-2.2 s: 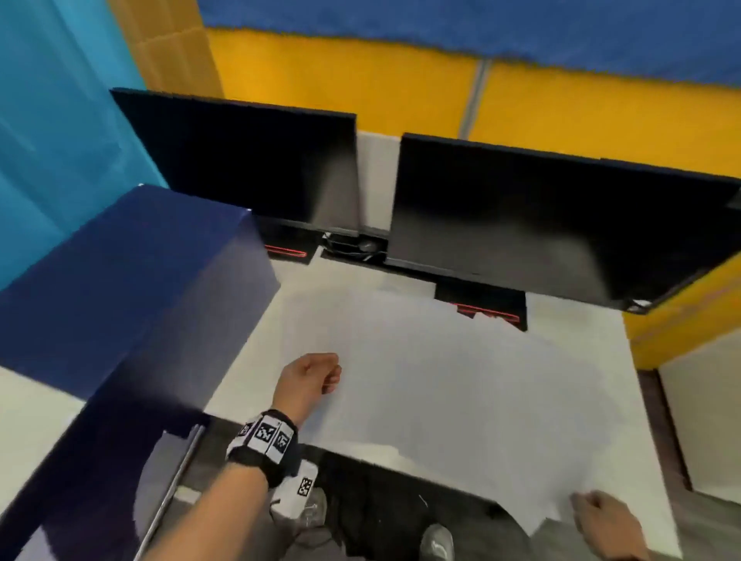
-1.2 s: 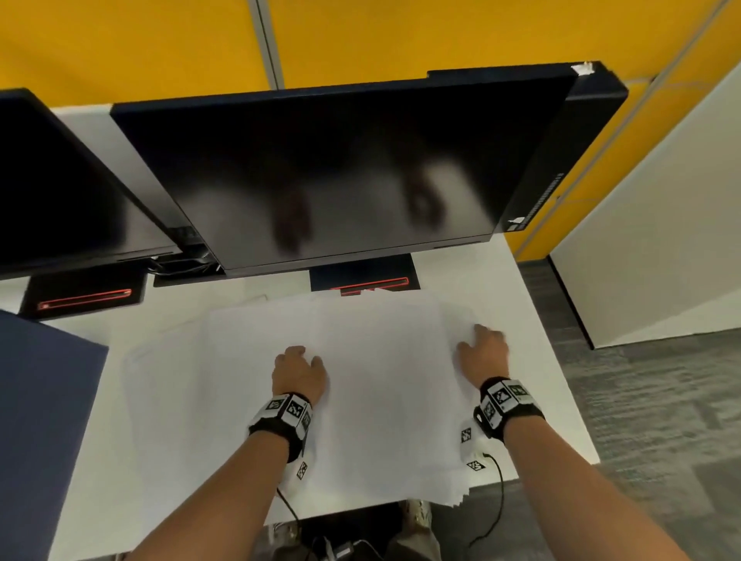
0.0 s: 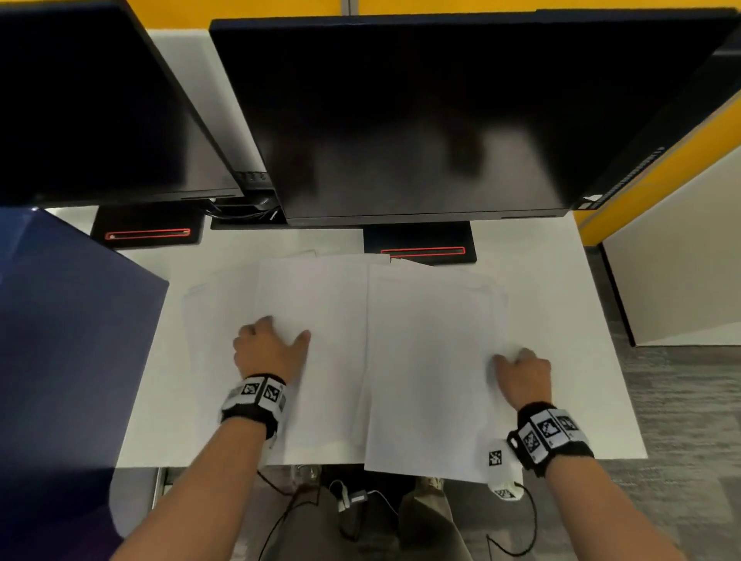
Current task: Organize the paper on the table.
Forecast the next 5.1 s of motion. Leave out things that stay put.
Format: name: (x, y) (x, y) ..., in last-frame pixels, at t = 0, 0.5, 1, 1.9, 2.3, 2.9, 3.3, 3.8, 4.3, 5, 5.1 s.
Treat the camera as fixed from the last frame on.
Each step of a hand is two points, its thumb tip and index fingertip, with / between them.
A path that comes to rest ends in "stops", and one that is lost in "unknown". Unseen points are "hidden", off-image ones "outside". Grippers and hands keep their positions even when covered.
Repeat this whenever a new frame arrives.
stack of white paper sheets: (353, 364) (349, 361) (344, 364) (334, 374) (334, 374) (317, 378) (314, 388) (318, 387) (320, 380) (315, 393) (315, 392)
left hand: (312, 333)/(275, 325) (322, 319)/(297, 319) (322, 332)/(313, 338) (253, 337)/(200, 349) (263, 323)/(247, 323) (284, 377)/(283, 392) (294, 404)/(289, 413) (250, 333)/(217, 341) (255, 341)/(240, 342) (286, 379)/(276, 383) (276, 386)/(265, 390)
right hand: (497, 359)/(516, 362) (454, 330)/(493, 316) (466, 331)/(483, 330) (452, 331)/(477, 330) (417, 324)/(449, 317) (423, 362)/(439, 360) (428, 386)/(436, 393) (400, 319)/(429, 326) (389, 324)/(418, 310) (394, 379)/(410, 365) (413, 379)/(426, 369)

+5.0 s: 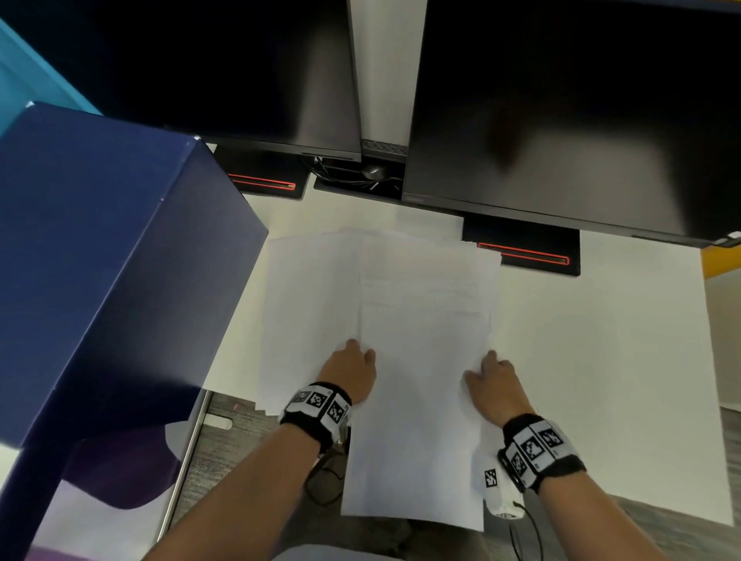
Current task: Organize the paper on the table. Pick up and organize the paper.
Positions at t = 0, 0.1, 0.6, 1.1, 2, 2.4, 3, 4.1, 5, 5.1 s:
stack of white paper sheets: (394, 368) (394, 367) (395, 366) (396, 360) (396, 365) (396, 372) (399, 372) (406, 377) (389, 362) (392, 357)
left hand: (369, 348)/(354, 349) (358, 352)/(343, 353) (304, 308)/(257, 311) (314, 290)/(291, 297) (337, 298)/(332, 315) (338, 357)/(326, 364) (334, 350)/(327, 358) (328, 328)/(325, 335) (362, 325)/(341, 307) (363, 324)/(339, 309)
right hand: (472, 374)/(488, 364) (493, 379)/(505, 373) (484, 337)/(517, 334) (471, 320)/(508, 316) (461, 312)/(459, 315) (454, 364)/(466, 366) (465, 377)/(484, 376) (467, 357)/(489, 357) (415, 325)/(425, 308) (423, 325)/(430, 308)

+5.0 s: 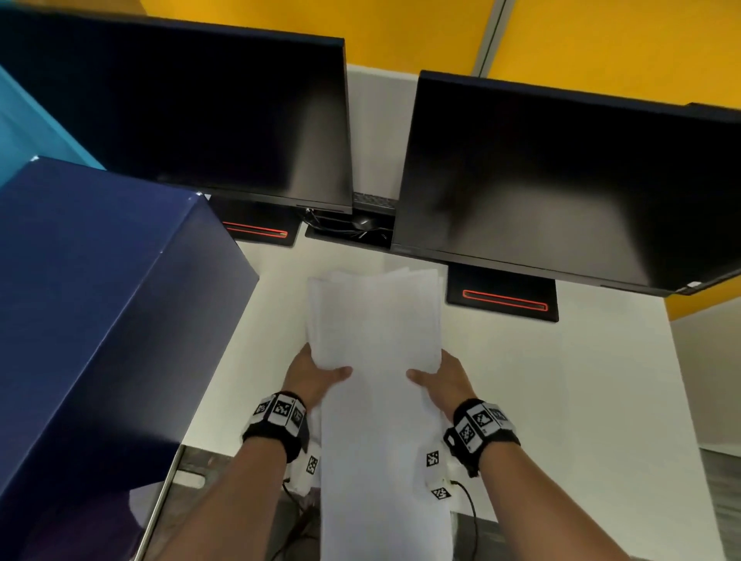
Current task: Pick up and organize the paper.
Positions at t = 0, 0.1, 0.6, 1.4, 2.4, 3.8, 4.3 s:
stack of white paper sheets: (380, 411) (383, 406) (475, 239) (450, 341) (464, 344) (468, 309) (475, 340)
left hand: (353, 373)/(331, 354) (354, 372)/(329, 356) (383, 289)/(375, 273) (398, 346)/(393, 304) (401, 266)/(388, 249) (405, 297)/(399, 277) (414, 250)/(410, 259)
right hand: (405, 372)/(414, 355) (413, 372)/(419, 355) (526, 303)/(538, 286) (498, 357)/(510, 320) (558, 282)/(553, 285) (526, 322)/(537, 307) (560, 279)/(559, 282)

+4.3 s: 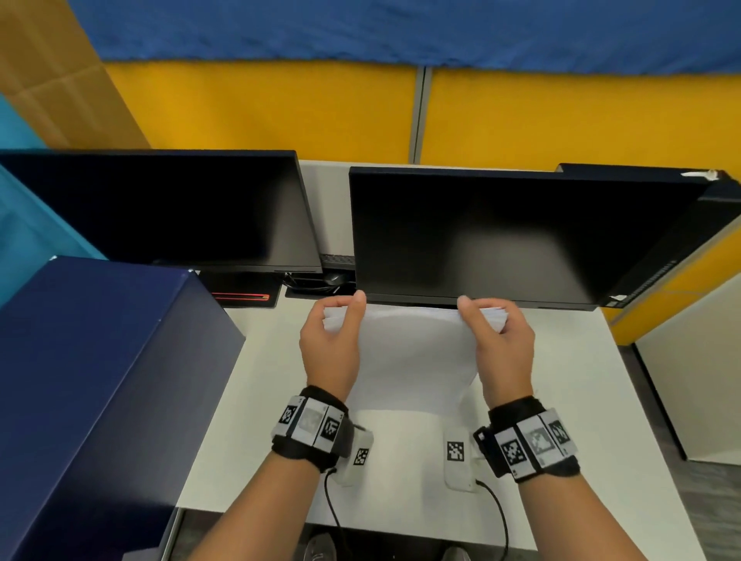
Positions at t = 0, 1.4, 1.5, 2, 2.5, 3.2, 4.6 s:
stack of white paper sheets: (413, 356) (412, 329) (418, 336) (430, 360) (424, 361) (428, 356) (426, 366)
left hand: (356, 292)/(355, 300) (345, 337)/(331, 339) (352, 349)/(340, 351) (366, 362)/(353, 345) (363, 355)/(350, 351) (358, 343)/(340, 312) (365, 360)/(354, 352)
right hand: (469, 301)/(472, 304) (478, 354)/(489, 339) (482, 364)/(496, 351) (489, 377)/(505, 354) (481, 378)/(492, 375) (507, 345)/(515, 335) (482, 383)/(491, 379)

